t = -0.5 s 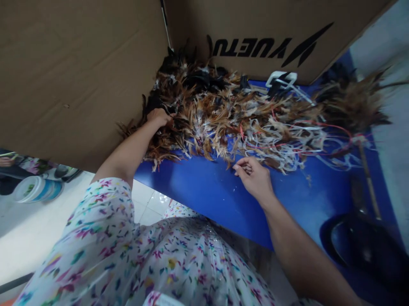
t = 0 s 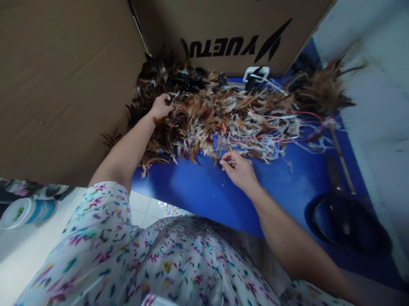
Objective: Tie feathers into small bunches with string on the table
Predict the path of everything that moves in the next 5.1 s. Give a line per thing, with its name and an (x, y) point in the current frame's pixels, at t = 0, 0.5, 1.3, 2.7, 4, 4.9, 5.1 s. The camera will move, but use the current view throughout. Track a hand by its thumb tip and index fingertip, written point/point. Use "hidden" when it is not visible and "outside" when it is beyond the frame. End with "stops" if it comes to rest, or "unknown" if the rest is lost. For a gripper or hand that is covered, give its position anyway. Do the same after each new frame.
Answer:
single dark feather: (171, 99) (207, 84) (214, 100) hidden hidden hidden hidden
left hand: (175, 108)/(173, 101) (202, 101)/(204, 93) (205, 98)/(211, 90) (190, 98)/(186, 99) (162, 124)/(155, 127) (205, 159)/(212, 149) (198, 147)/(202, 138)

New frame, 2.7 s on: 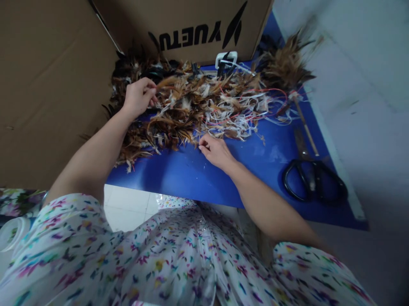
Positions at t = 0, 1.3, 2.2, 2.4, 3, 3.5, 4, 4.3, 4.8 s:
brown feather bunch: hidden hidden hidden hidden hidden hidden hidden (192, 132) (203, 123)
left hand: (160, 89)/(157, 91) (142, 120)/(136, 125) (187, 147)/(193, 137) (179, 137)/(183, 129) (200, 169)/(190, 171) (211, 163)/(200, 165) (212, 171)/(204, 171) (212, 168)/(203, 169) (186, 129)/(185, 129)
right hand: (201, 147)/(200, 147) (201, 148)/(201, 148) (201, 147)/(200, 145) (203, 146)/(201, 143) (206, 139)/(207, 139) (208, 138)/(206, 137) (184, 138)/(184, 142) (194, 126)/(197, 129) (202, 117)/(203, 119)

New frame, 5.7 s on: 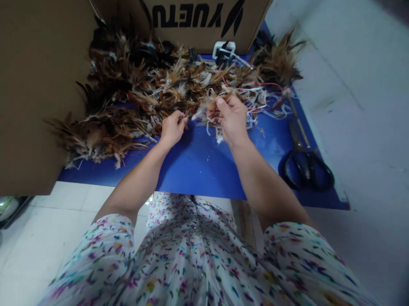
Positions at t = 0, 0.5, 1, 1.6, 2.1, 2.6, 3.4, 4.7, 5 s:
brown feather bunch: (206, 108) (205, 110) (199, 107) (194, 106) (169, 84) (166, 85) (186, 93) (204, 105) (206, 106)
left hand: (185, 119)/(187, 121) (197, 123)/(194, 116) (190, 113)/(191, 119) (194, 112)/(192, 117) (172, 100)/(172, 105) (166, 97)/(167, 102) (189, 105)/(189, 113) (203, 121)/(196, 125) (207, 126)/(202, 129)
right hand: (220, 94)/(213, 100) (217, 95)/(212, 102) (220, 93)/(217, 103) (210, 122)/(206, 122) (201, 109)/(195, 106) (199, 92)/(201, 90) (207, 86)/(215, 83) (201, 119)/(205, 122) (204, 119)/(210, 127)

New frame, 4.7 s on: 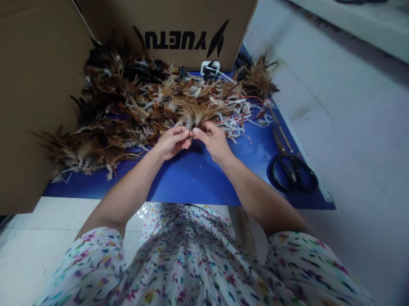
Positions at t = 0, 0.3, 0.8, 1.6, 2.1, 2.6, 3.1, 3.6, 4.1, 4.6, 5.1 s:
brown feather bunch: (194, 116) (196, 118) (134, 87) (149, 84) (164, 100) (167, 103) (170, 105) (174, 110) (166, 99) (168, 99) (112, 84)
tangle of white and red strings: (235, 115) (235, 115) (235, 115) (235, 115) (235, 115) (235, 115) (235, 115) (235, 115) (235, 115) (235, 115) (224, 116)
left hand: (193, 131)/(188, 135) (197, 136)/(193, 139) (148, 109)/(147, 118) (161, 101)/(158, 111) (170, 115)/(168, 119) (170, 116)/(168, 120) (177, 118)/(175, 122) (179, 124)/(180, 126) (173, 113)/(169, 119) (175, 114)/(168, 121) (127, 95)/(130, 103)
right hand: (191, 129)/(195, 132) (194, 129)/(201, 136) (198, 124)/(201, 128) (191, 145)/(187, 146) (202, 136)/(198, 133) (192, 116)/(197, 119) (192, 105)/(192, 109) (189, 117)/(190, 117) (216, 107)/(218, 107) (181, 127)/(182, 111) (218, 99)/(216, 105)

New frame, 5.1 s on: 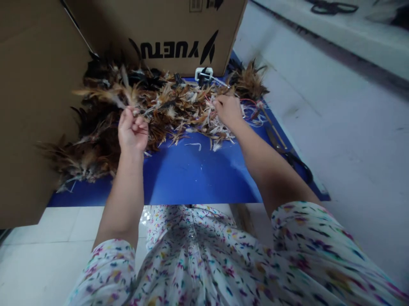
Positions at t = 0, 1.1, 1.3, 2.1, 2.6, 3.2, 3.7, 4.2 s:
brown feather bunch: (115, 95) (101, 104) (123, 97) (181, 116) (221, 118) (211, 114) (215, 118) (215, 117)
tangle of white and red strings: (221, 119) (232, 118) (229, 118) (247, 116) (247, 116) (247, 116) (242, 123) (241, 122)
left hand: (129, 104)/(132, 111) (113, 111)/(115, 108) (142, 109)/(145, 113) (190, 129)/(182, 134) (224, 126)/(217, 131) (212, 126)/(213, 130) (215, 132)/(216, 134) (214, 133)/(214, 134)
right hand: (214, 103)/(212, 109) (250, 112)/(248, 110) (229, 116)/(232, 116) (239, 107)/(239, 113) (217, 127)/(220, 130) (227, 118)/(224, 121) (231, 114)/(228, 117) (232, 115)/(229, 118)

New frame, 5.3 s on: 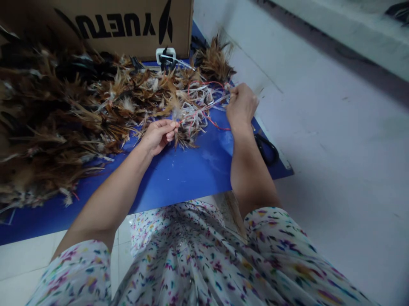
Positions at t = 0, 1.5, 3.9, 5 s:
brown feather bunch: (174, 107) (134, 98) (124, 120) (114, 98)
left hand: (179, 125)/(178, 126) (153, 113)/(149, 119) (153, 122)/(151, 126) (119, 107)/(121, 114)
right hand: (232, 89)/(228, 91) (206, 106)/(199, 104) (114, 151)/(112, 153) (180, 118)/(176, 117)

